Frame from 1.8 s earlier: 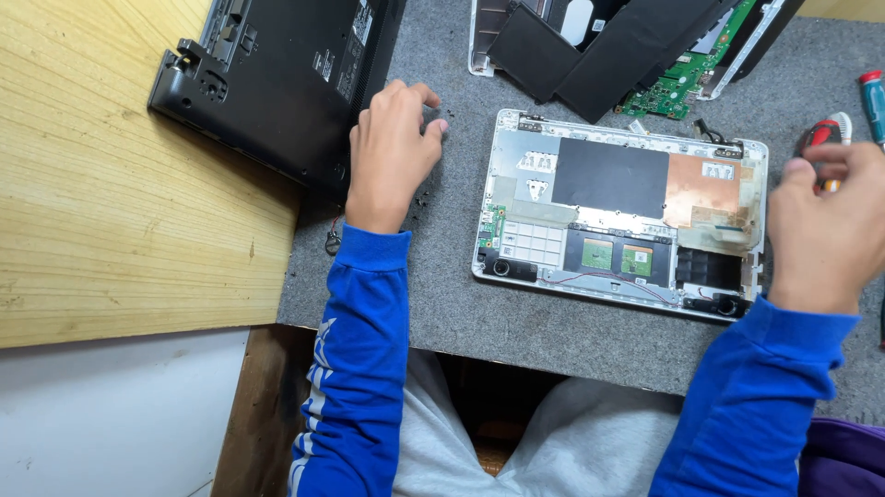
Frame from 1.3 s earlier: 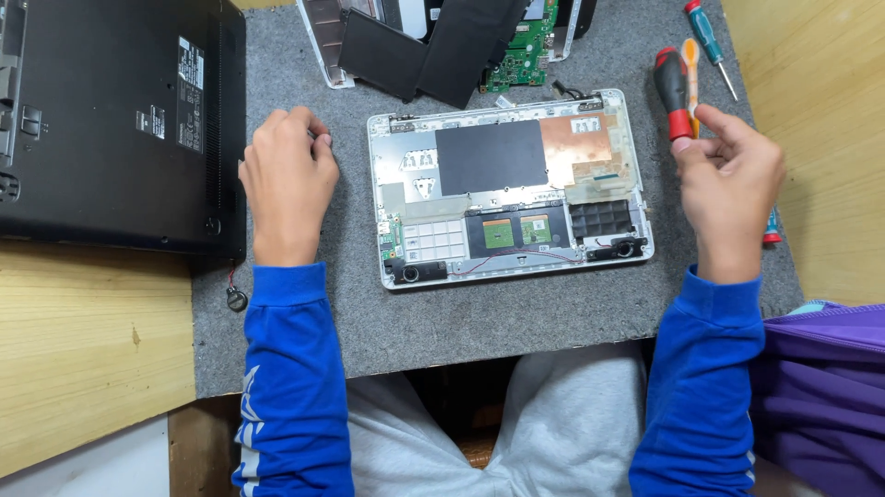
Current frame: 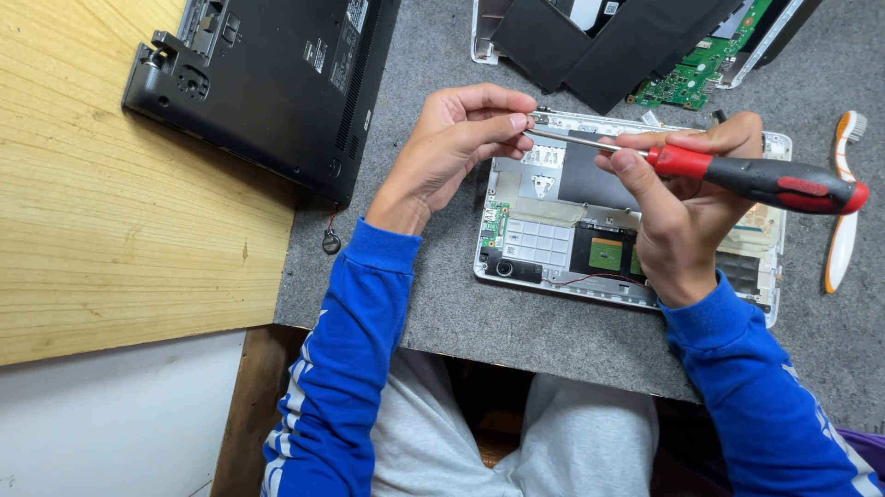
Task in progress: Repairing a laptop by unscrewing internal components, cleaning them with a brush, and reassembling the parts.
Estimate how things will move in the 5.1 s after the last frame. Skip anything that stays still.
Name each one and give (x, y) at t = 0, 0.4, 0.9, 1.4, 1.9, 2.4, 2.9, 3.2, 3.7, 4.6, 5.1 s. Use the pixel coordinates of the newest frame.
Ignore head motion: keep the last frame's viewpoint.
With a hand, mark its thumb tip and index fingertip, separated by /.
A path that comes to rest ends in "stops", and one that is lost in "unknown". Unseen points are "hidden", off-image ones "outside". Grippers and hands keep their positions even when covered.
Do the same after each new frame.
red and black screwdriver: (705, 167) (720, 172) (744, 178) (703, 177) (552, 168) (548, 173) (539, 187) (475, 165) (463, 174) (463, 189) (471, 177)
tiny screw: (527, 131) (536, 120) (545, 111) (518, 195) (487, 244) (482, 243) (479, 244) hidden hidden hidden hidden
left hand: (528, 123)/(535, 105) (533, 124)/(540, 114) (539, 116)/(551, 106) (510, 100)/(524, 98) (504, 222)/(530, 155) (499, 233)/(528, 168) (500, 230)/(526, 168) (497, 118)/(513, 115) (474, 173)/(519, 166) (495, 209)/(533, 159) (502, 188)/(548, 159)
right hand: (614, 146)/(686, 148) (621, 144)/(699, 148) (630, 141)/(707, 151) (624, 156)/(694, 139) (526, 178)/(575, 133) (513, 191)/(562, 150) (499, 205)/(539, 175) (467, 198)/(493, 158) (471, 220)/(474, 212) (469, 216)/(493, 183) (491, 217)/(492, 147)

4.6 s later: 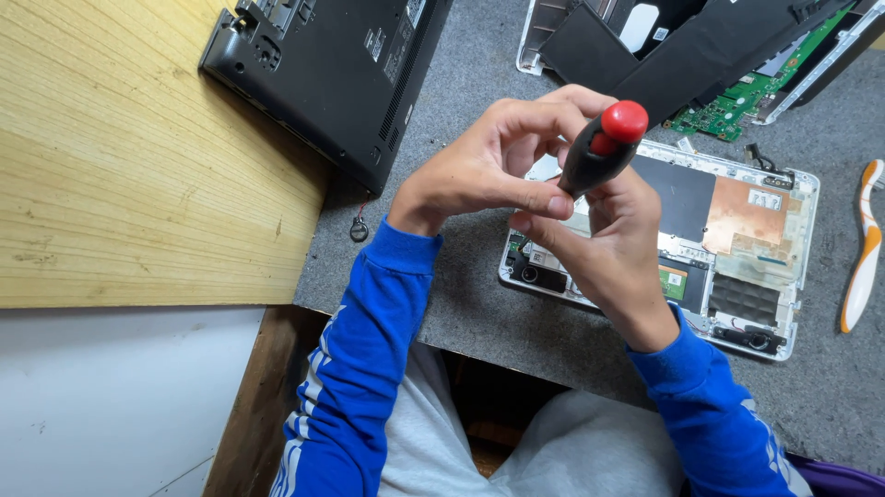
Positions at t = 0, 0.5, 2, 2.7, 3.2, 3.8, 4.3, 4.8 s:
red and black screwdriver: (581, 173) (588, 162) (588, 172) (592, 173) (590, 178) (573, 178) (598, 160) (586, 162)
left hand: (563, 204)/(604, 160) (573, 185)/(617, 162) (574, 207)/(617, 175) (578, 212)/(626, 181) (575, 195)/(625, 190) (564, 193)/(633, 149) (588, 199)/(617, 153) (582, 196)/(601, 163)
right hand: (520, 212)/(547, 182) (544, 215)/(552, 147) (535, 208)/(558, 181) (530, 212)/(548, 190) (553, 214)/(556, 193) (537, 211)/(545, 192) (568, 198)/(577, 158) (565, 196)/(575, 166)

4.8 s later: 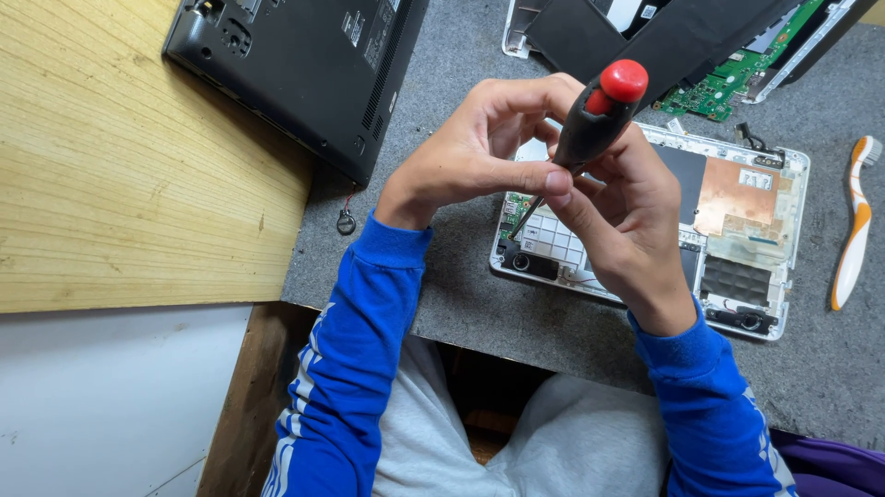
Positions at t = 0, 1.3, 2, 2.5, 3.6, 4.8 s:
left hand: (570, 184)/(589, 149) (563, 170)/(635, 135) (570, 164)/(552, 202) (579, 171)/(648, 136) (578, 163)/(618, 100) (565, 174)/(625, 120)
right hand: (553, 185)/(563, 154) (543, 195)/(541, 165) (531, 214)/(542, 168) (545, 197)/(545, 169) (551, 182)/(562, 139) (531, 196)/(560, 158)

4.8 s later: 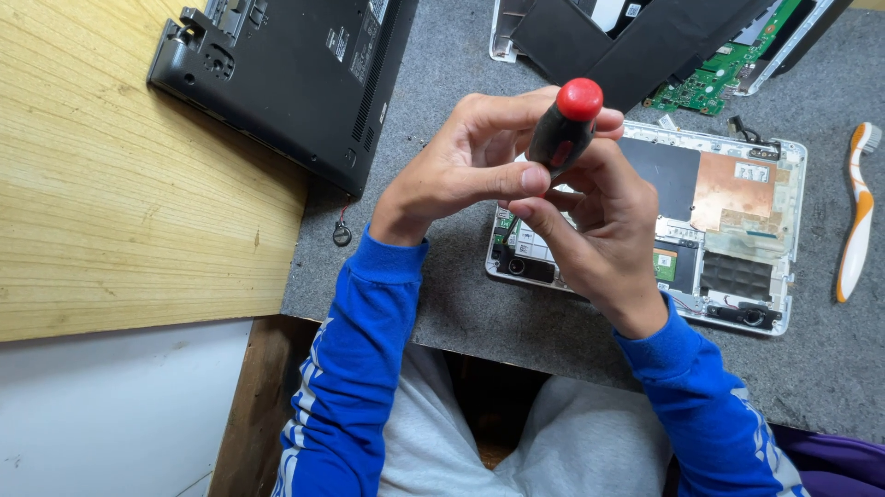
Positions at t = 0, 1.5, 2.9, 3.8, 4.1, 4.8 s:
red and black screwdriver: (552, 155) (627, 184) (767, 138) (740, 169) (740, 172) (666, 170)
tiny screw: hidden hidden (553, 117) (553, 112) (551, 112) (521, 205)
left hand: (544, 181)/(604, 123) (428, 33)/(443, 33) (551, 99)/(535, 131) (553, 98)/(543, 127) (549, 96)/(551, 118) (532, 118)/(529, 122)
right hand: (518, 202)/(545, 162) (537, 178)/(613, 185) (750, 103)/(755, 115) (686, 144)/(715, 131) (679, 146)/(716, 130) (591, 168)/(613, 166)

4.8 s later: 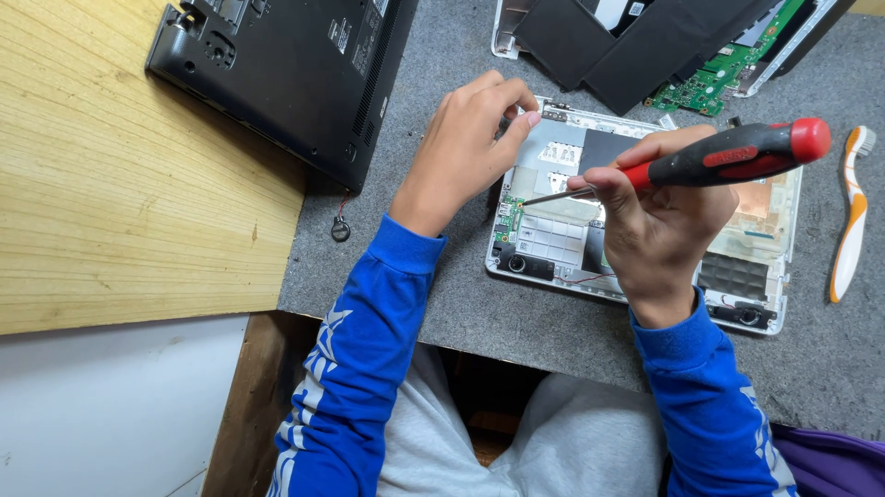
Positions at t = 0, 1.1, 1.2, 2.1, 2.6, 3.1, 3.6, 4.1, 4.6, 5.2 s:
red and black screwdriver: (671, 170) (561, 114) (568, 113) (561, 107) (611, 106) (584, 107) (571, 93) (565, 108) (581, 110) (738, 120)
left hand: (534, 115)/(531, 119) (545, 149)/(550, 88) (563, 141)/(569, 98) (562, 134)/(594, 81) (592, 122)/(608, 52) (572, 107)/(598, 80) (567, 115)/(609, 35) (556, 110)/(620, 65) (585, 139)/(620, 66) (639, 220)/(629, 224)
right hand: (596, 167)/(617, 165) (511, 115)/(543, 120) (511, 125)/(536, 92) (530, 151)/(558, 130) (536, 135)/(574, 132) (552, 149)/(546, 102) (545, 151)/(552, 122) (531, 155)/(539, 129) (547, 152)/(564, 116) (692, 159)/(697, 118)

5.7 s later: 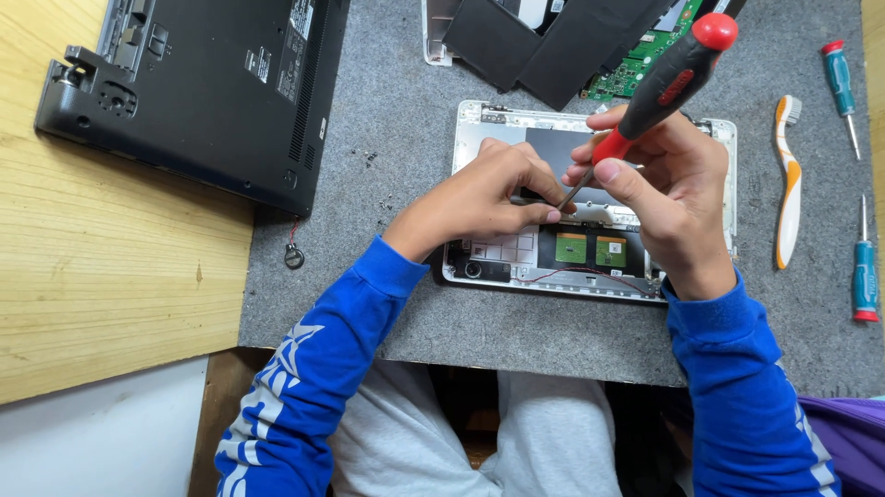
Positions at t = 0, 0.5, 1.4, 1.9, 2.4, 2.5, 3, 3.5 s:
red and black screwdriver: (633, 124) (632, 151) (639, 153) (631, 125) (636, 147) (624, 150) (592, 116) (632, 149)
left hand: (564, 219)/(554, 227) (576, 223)/(580, 206) (586, 207)/(585, 209) (582, 205)/(583, 200) (587, 213)/(592, 207) (584, 211)/(589, 211) (709, 58)/(696, 59) (778, 76)/(680, 116)
right hand: (596, 168)/(595, 128) (582, 185)/(605, 155) (610, 172)/(612, 113) (588, 142)/(636, 129) (615, 171)/(628, 99) (608, 178)/(615, 108) (605, 214)/(592, 187) (586, 141)/(646, 150)

